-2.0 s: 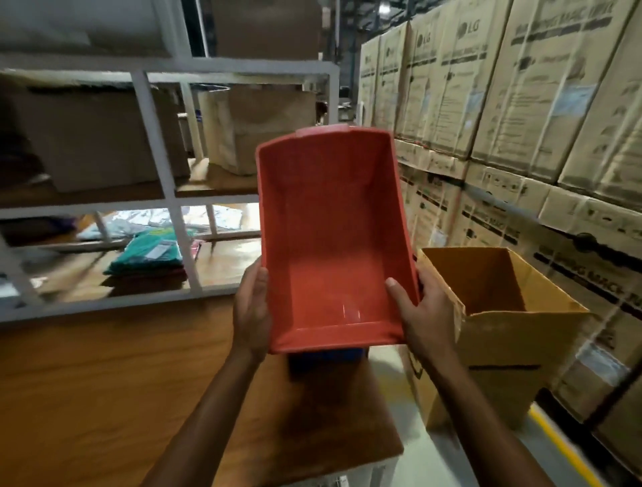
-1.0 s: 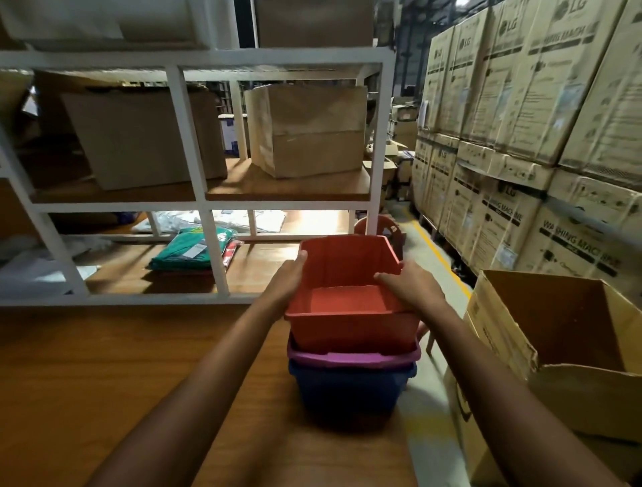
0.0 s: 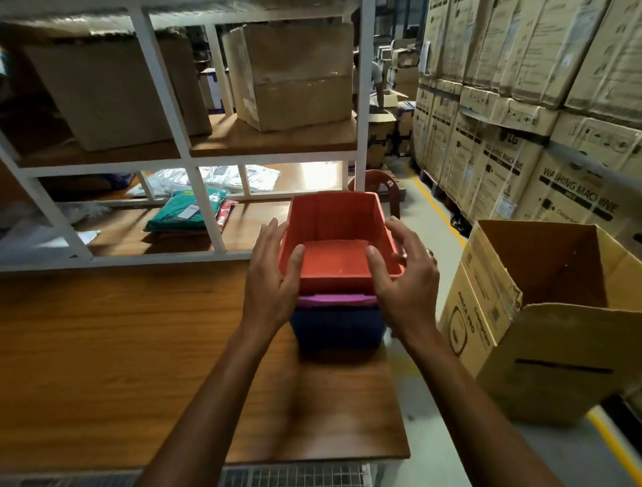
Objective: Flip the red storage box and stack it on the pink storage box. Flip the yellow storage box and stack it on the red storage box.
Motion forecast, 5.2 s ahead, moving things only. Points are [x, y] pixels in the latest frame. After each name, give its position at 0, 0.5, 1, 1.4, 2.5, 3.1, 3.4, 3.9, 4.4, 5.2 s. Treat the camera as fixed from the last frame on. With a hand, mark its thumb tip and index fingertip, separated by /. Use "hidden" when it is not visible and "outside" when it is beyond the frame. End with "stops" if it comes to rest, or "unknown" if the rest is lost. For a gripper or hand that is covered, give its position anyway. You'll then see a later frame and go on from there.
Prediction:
left hand: [302, 243]/[286, 217] [234, 430]/[220, 394] outside outside outside outside outside outside outside outside
right hand: [370, 245]/[388, 217] [310, 417]/[320, 371] outside outside outside outside outside outside outside outside

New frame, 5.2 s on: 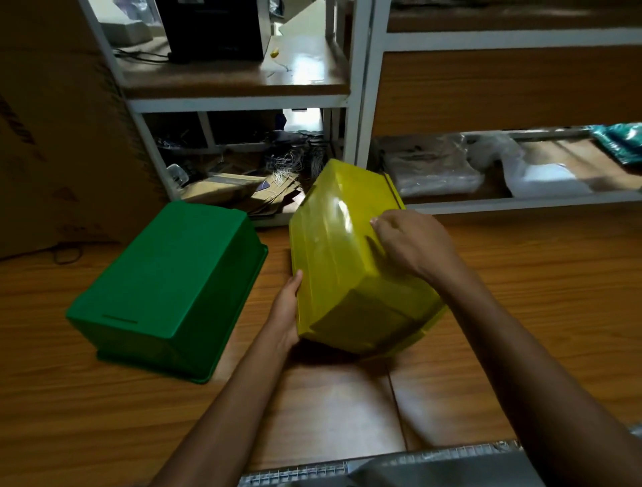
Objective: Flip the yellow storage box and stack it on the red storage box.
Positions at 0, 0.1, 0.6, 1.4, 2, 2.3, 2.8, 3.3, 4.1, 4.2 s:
yellow storage box: [359, 261] [355, 259] [354, 263] [329, 277] [340, 278] [389, 281] [611, 459] outside outside outside
left hand: [303, 273]/[316, 278] [303, 276]/[309, 277] [321, 237]/[306, 225] [273, 266]/[286, 268] [279, 265]/[289, 278] [324, 258]/[339, 265] [515, 364]/[542, 368] outside outside outside
right hand: [370, 215]/[373, 225] [365, 232]/[380, 213] [370, 238]/[363, 220] [394, 288]/[399, 243] [392, 291]/[390, 299] [420, 335]/[431, 317] outside outside outside outside

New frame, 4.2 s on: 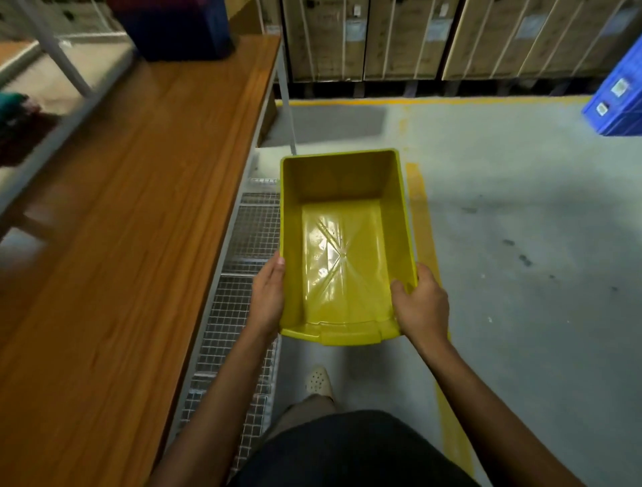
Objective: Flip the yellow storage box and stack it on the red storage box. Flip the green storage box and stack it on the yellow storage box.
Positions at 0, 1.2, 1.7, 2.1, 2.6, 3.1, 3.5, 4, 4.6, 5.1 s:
yellow storage box: [344, 249] [334, 32] outside outside outside outside outside outside outside hidden
left hand: [282, 257]/[290, 250] [305, 33]/[299, 42] outside outside outside outside outside outside [244, 26]/[228, 31] [288, 82]/[282, 96]
right hand: [397, 279]/[407, 268] [371, 31]/[370, 32] outside outside outside outside outside outside [248, 17]/[226, 15] [276, 69]/[257, 76]

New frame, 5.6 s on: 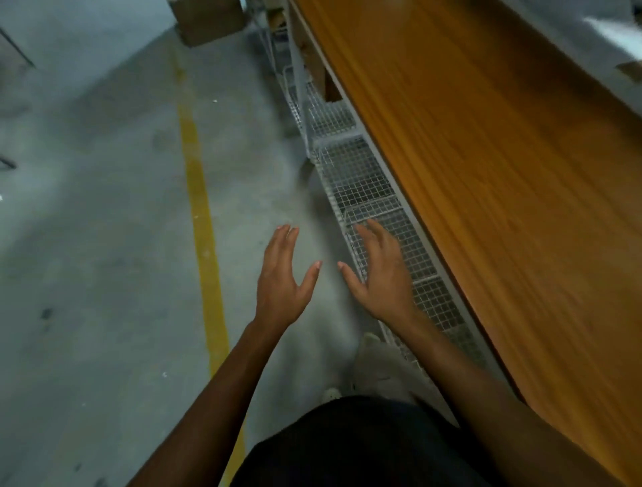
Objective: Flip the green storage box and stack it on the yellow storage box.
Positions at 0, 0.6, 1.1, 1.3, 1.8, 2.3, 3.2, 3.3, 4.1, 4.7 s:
left hand: [317, 259]/[295, 227] [268, 93]/[246, 79] [224, 32]/[206, 20] outside outside outside outside outside outside outside
right hand: [340, 261]/[358, 225] [285, 91]/[294, 68] [243, 25]/[251, 6] outside outside outside outside outside outside outside

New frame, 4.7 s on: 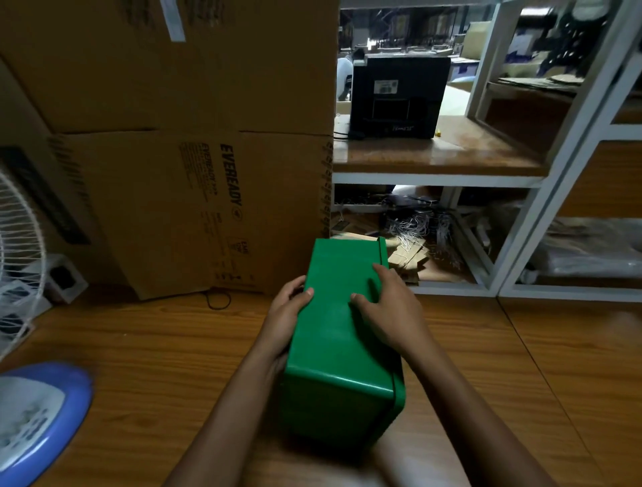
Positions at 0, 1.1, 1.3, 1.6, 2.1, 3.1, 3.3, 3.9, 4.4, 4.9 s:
green storage box: [343, 341] [295, 350] [298, 350] [303, 348] [439, 390] outside outside hidden outside hidden
left hand: [312, 294]/[313, 279] [237, 348]/[233, 316] [238, 344]/[238, 321] [256, 351]/[255, 328] [382, 392]/[384, 363] outside outside unknown
right hand: [352, 294]/[376, 261] [332, 363]/[327, 313] [353, 341]/[354, 315] [347, 350]/[361, 329] [525, 457]/[542, 411] unknown

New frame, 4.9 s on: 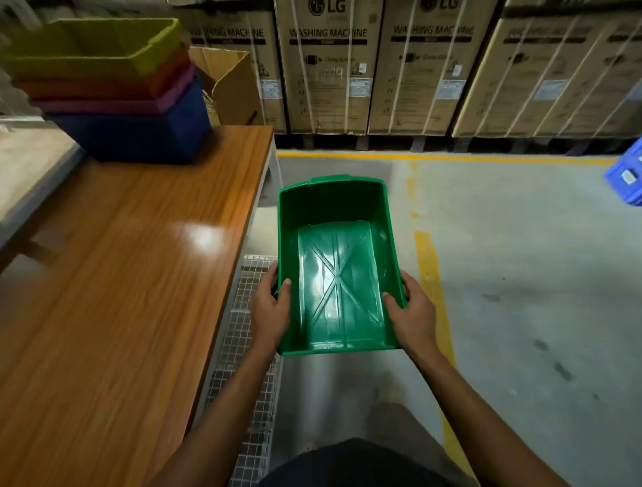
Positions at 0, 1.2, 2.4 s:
green storage box: [339, 266] outside outside
left hand: [287, 280]/[279, 261] outside outside
right hand: [387, 294]/[394, 269] outside outside

